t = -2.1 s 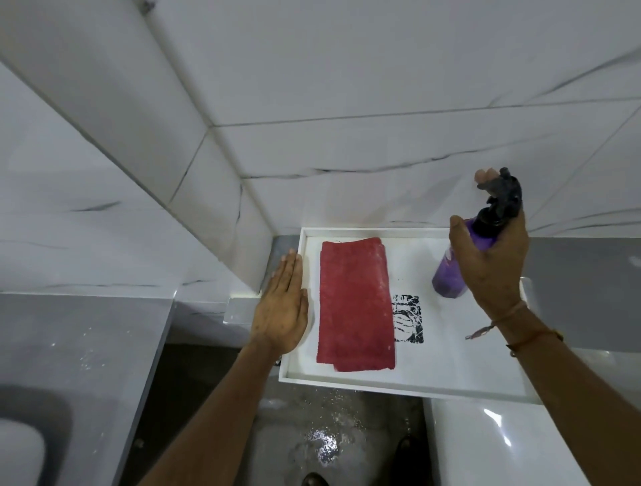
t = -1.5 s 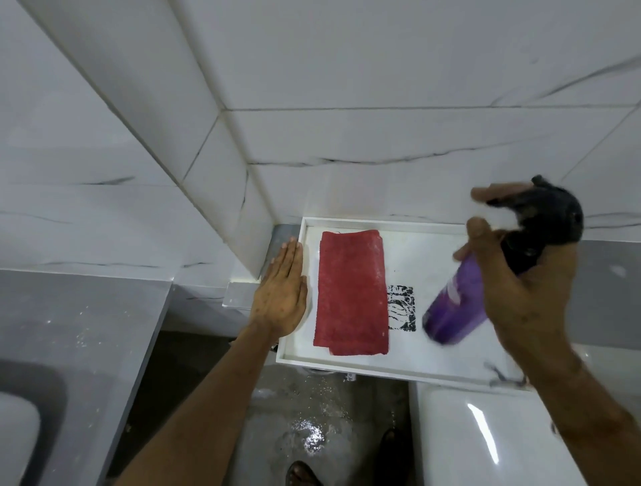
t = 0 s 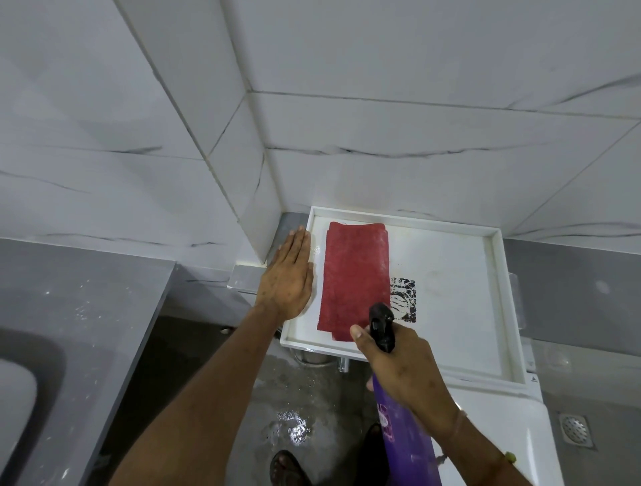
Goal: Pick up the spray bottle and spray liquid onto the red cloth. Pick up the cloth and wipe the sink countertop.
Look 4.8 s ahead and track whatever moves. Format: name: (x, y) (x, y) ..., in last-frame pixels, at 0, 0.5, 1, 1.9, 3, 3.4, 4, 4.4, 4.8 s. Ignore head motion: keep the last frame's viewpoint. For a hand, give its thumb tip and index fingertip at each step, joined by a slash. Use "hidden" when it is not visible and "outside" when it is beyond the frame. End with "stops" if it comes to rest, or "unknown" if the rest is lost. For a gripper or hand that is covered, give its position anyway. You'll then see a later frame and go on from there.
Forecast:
purple spray bottle: (399, 416) (421, 414) (499, 247) (474, 264) (474, 264) hidden hidden hidden hidden
red cloth: (355, 280) (355, 280) (355, 280) (355, 280) (332, 282) (112, 328) (59, 301) (58, 312) (48, 299)
left hand: (312, 264)/(304, 232) (313, 264)/(304, 232) (313, 265)/(304, 234) (313, 266)/(303, 234) (22, 389)/outside outside outside outside outside
right hand: (359, 325)/(363, 343) (384, 320)/(388, 335) (520, 188)/(534, 174) (477, 245)/(532, 247) (331, 256)/(337, 240) (122, 283)/(104, 263) (1, 293)/(36, 273) (13, 332)/(41, 284) (16, 317)/(5, 288)

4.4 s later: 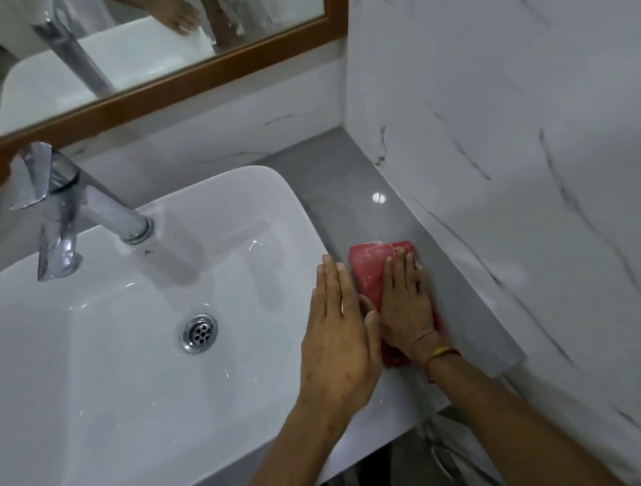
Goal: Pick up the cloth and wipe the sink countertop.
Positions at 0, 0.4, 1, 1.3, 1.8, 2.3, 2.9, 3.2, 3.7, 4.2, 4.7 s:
red cloth: (393, 299) (381, 265) (436, 307) (390, 298) (380, 239) (356, 419) (342, 426) (263, 468) outside outside outside
left hand: (372, 306)/(338, 259) (369, 306)/(340, 259) (365, 307)/(337, 261) (368, 310)/(339, 261) (366, 299)/(339, 253) (360, 321)/(341, 278) (377, 461)/(344, 412) outside/(263, 460) outside outside outside
right hand: (362, 292)/(395, 257) (355, 261)/(364, 227) (416, 295)/(422, 264) (366, 296)/(367, 260) (359, 235)/(358, 207) (333, 450)/(349, 391) (317, 386)/(313, 321) (263, 396)/(268, 348) outside/(83, 446) outside outside

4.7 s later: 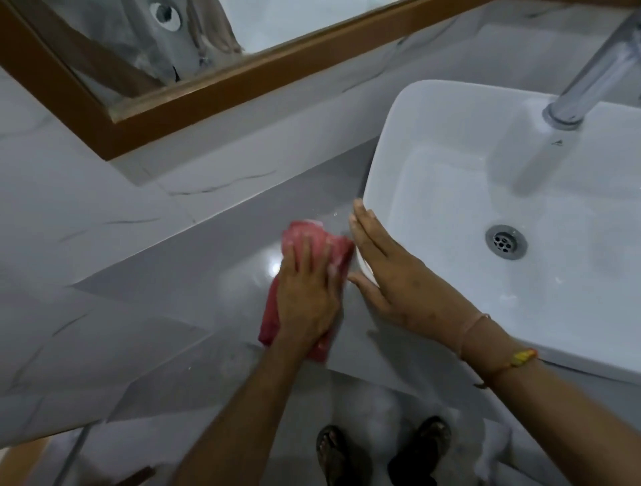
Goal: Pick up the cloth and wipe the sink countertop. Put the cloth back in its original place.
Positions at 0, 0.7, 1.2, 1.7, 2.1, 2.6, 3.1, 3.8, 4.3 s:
red cloth: (304, 289) (312, 300) (307, 277) (282, 257) (320, 319) (316, 323) (342, 395) hidden hidden
left hand: (333, 268)/(322, 237) (348, 283)/(339, 247) (337, 262)/(322, 227) (303, 234)/(291, 207) (343, 298)/(334, 267) (304, 355)/(297, 360) (343, 373)/(339, 366) unknown
right hand: (348, 272)/(351, 214) (351, 272)/(351, 216) (350, 269)/(351, 214) (338, 281)/(351, 213) (347, 277)/(352, 220) (334, 368)/(355, 353) (354, 355)/(343, 358) unknown

